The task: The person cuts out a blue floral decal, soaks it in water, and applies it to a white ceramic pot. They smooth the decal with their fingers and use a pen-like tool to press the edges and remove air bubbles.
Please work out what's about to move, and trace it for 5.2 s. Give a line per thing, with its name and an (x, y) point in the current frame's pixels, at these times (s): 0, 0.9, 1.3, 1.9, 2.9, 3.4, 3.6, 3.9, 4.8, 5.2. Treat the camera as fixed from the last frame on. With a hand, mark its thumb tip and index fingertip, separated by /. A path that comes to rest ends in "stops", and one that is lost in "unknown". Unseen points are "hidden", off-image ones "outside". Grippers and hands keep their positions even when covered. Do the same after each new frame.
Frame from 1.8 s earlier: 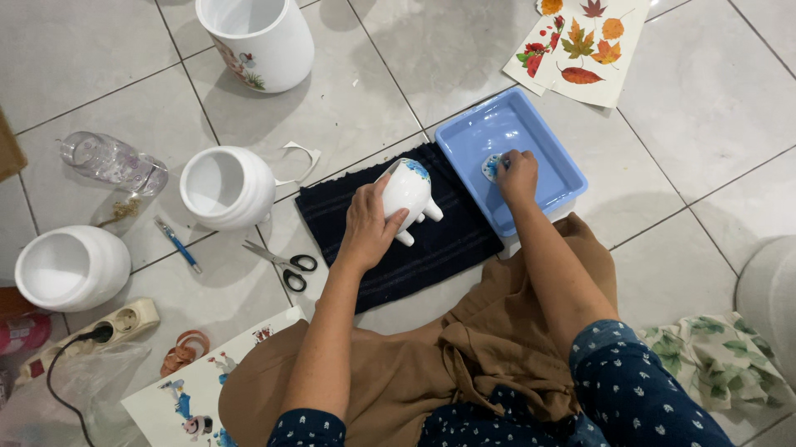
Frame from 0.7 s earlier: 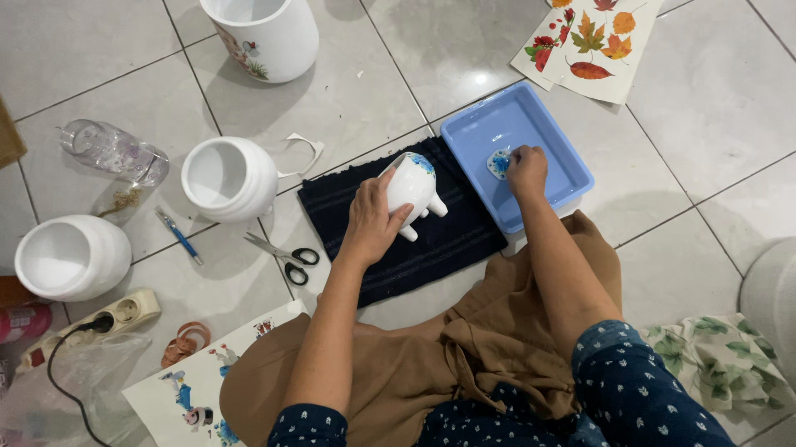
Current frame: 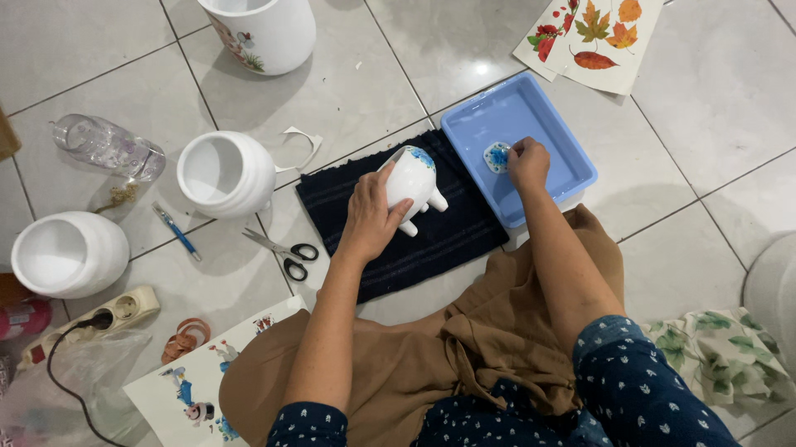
white footed ceramic pot: (412, 180) (410, 181) (411, 181) (412, 181) (402, 183) (395, 187) (396, 188) (401, 177) (397, 187) (418, 177)
blue floral decal: (498, 158) (498, 155) (497, 150) (496, 148) (466, 153) (398, 187) (395, 191) (411, 161) (406, 181) (425, 163)
left hand: (412, 198)/(391, 163) (412, 200)/(391, 162) (412, 200)/(391, 164) (412, 203)/(392, 164) (371, 179)/(389, 179) (370, 181)/(389, 182) (372, 184)/(391, 186) (404, 183)/(395, 158) (394, 183)/(394, 185) (402, 179)/(402, 167)
right hand: (512, 152)/(516, 151) (510, 149)/(517, 150) (507, 147)/(512, 148) (505, 144)/(508, 144) (472, 144)/(470, 146) (416, 164)/(417, 163) (488, 140)/(489, 145) (511, 150)/(515, 157) (485, 123)/(500, 136) (504, 163)/(499, 157)

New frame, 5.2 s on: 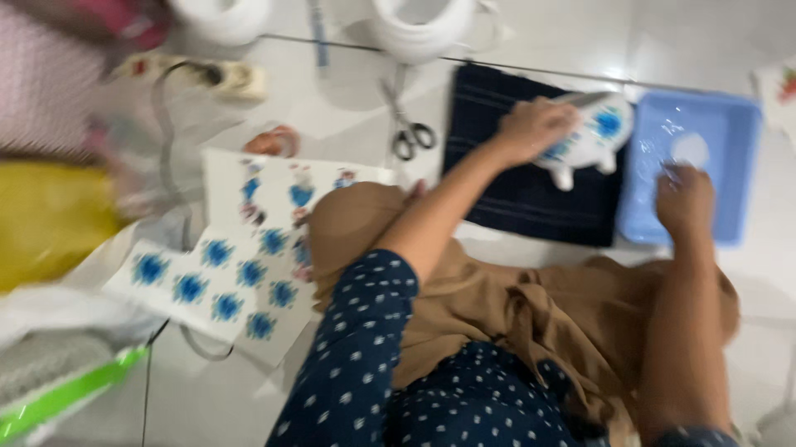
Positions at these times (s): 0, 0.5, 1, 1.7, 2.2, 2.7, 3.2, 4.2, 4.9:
white footed ceramic pot: (587, 133) (590, 124) (591, 124) (592, 135) (590, 137) (589, 136) (595, 136) (599, 127) (608, 125)
blue floral decal: (607, 123) (611, 123) (606, 126) (598, 131) (597, 128) (587, 132) (607, 134) hidden (620, 132)
left hand: (576, 124)/(573, 113) (575, 110)/(576, 119) (583, 109)/(579, 121) (582, 127)/(566, 120) (590, 122)/(570, 116) (578, 115)/(586, 106) (589, 124)/(597, 99) (594, 108)/(601, 107) (620, 112)/(584, 116)
right hand: (664, 175)/(661, 165) (571, 172)/(612, 135) (580, 147)/(613, 106) (628, 142)/(644, 114) (612, 169)/(612, 153) (589, 170)/(605, 164) (592, 167)/(606, 162) (582, 152)/(629, 109) (559, 184)/(617, 142)

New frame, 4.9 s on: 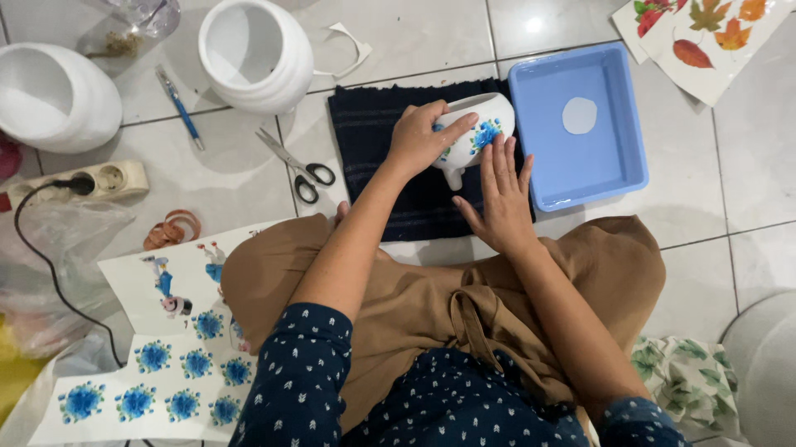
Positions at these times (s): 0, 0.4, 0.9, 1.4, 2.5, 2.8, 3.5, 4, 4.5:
left hand: (476, 120)/(453, 128) (464, 112)/(456, 134) (472, 123)/(460, 127) (463, 124)/(461, 116) (452, 119)/(463, 113) (457, 122)/(468, 115) (476, 121)/(456, 131) (474, 117)/(457, 130) (471, 128)/(454, 131)
right hand: (454, 196)/(486, 146) (456, 167)/(475, 118) (458, 172)/(491, 124) (455, 182)/(495, 137) (456, 164)/(494, 117) (472, 165)/(509, 120) (435, 186)/(466, 139) (432, 188)/(463, 147) (444, 193)/(473, 152)

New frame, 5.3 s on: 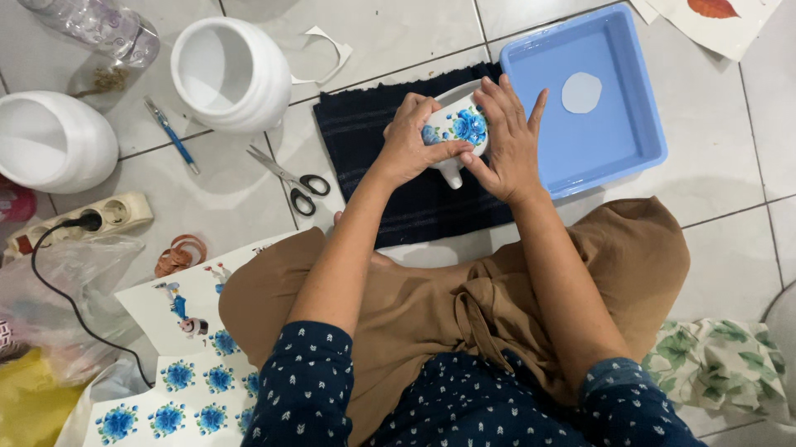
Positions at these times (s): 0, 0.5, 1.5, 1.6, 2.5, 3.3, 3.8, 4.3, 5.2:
white footed ceramic pot: (456, 125) (460, 126) (459, 127) (459, 125) (448, 134) (459, 129) (453, 132) (453, 136) (442, 144)
blue floral decal: (469, 127) (474, 126) (467, 119) (463, 118) (464, 127) (465, 130) (464, 128) (485, 124) hidden
left hand: (469, 148)/(443, 120) (472, 149)/(443, 121) (456, 108)/(439, 134) (455, 106)/(439, 134) (463, 138)/(433, 134) (452, 117)/(439, 134) (463, 145)/(437, 127) (400, 90)/(434, 104) (441, 119)/(452, 124)
right hand: (463, 151)/(474, 93) (465, 164)/(477, 94) (420, 186)/(448, 125) (418, 191)/(447, 132) (461, 152)/(464, 98) (448, 171)/(473, 118) (456, 180)/(472, 110) (497, 163)/(509, 132) (413, 190)/(431, 144)

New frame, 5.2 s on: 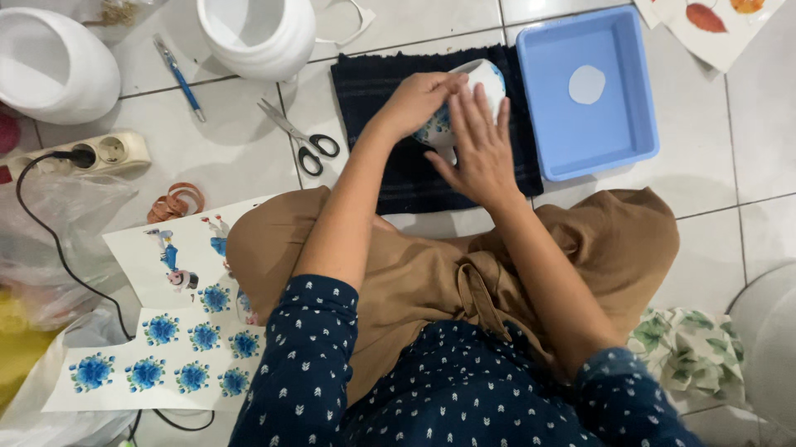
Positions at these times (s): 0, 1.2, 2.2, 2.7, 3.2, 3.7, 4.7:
white footed ceramic pot: (461, 106) (471, 103) (438, 135) (434, 137) (441, 135) stops
blue floral decal: hidden (474, 108) (471, 124) stops
blue pen-like craft knife: (180, 79) (180, 79) (177, 65) (197, 152) (484, 163) (508, 165) (510, 142)
left hand: (464, 80)/(470, 90) (470, 85)/(469, 83) (214, 95)/(209, 84) (211, 161)/(188, 162) (466, 190)/(446, 163) (465, 106)/(462, 111) (447, 89)/(444, 93)
right hand: (427, 151)/(452, 104) (501, 129)/(509, 105) (463, 170)/(477, 160) (465, 171)/(489, 159) (471, 176)/(465, 165) (507, 163)/(506, 148) (513, 138)/(501, 129)

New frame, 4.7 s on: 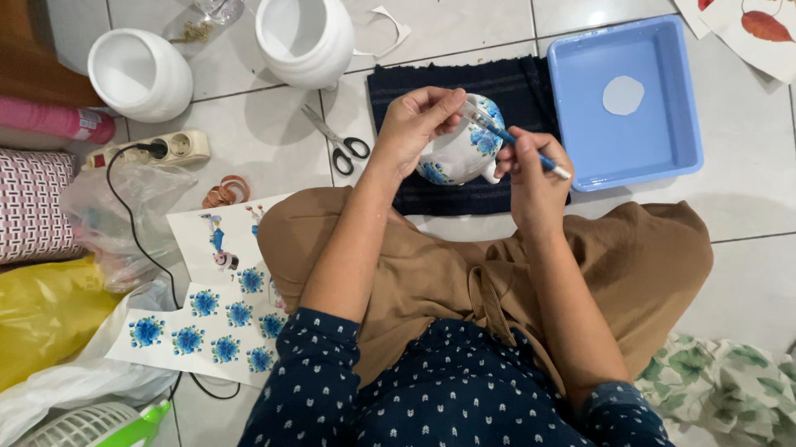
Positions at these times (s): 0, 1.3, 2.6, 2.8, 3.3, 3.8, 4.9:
blue pen-like craft knife: (515, 142) (580, 129) (630, 103) (621, 103) (558, 111) (509, 130) (479, 138)
left hand: (462, 93)/(461, 97) (501, 137)/(501, 133) (508, 132)/(513, 109) (503, 126)/(507, 112) (491, 127)/(488, 118) (488, 124)/(483, 117) (458, 102)/(459, 103)
right hand: (524, 140)/(513, 132) (576, 114)/(559, 133) (570, 103)/(561, 115) (562, 108)/(553, 114) (569, 116)/(557, 113) (576, 113)/(563, 112) (513, 142)/(515, 140)

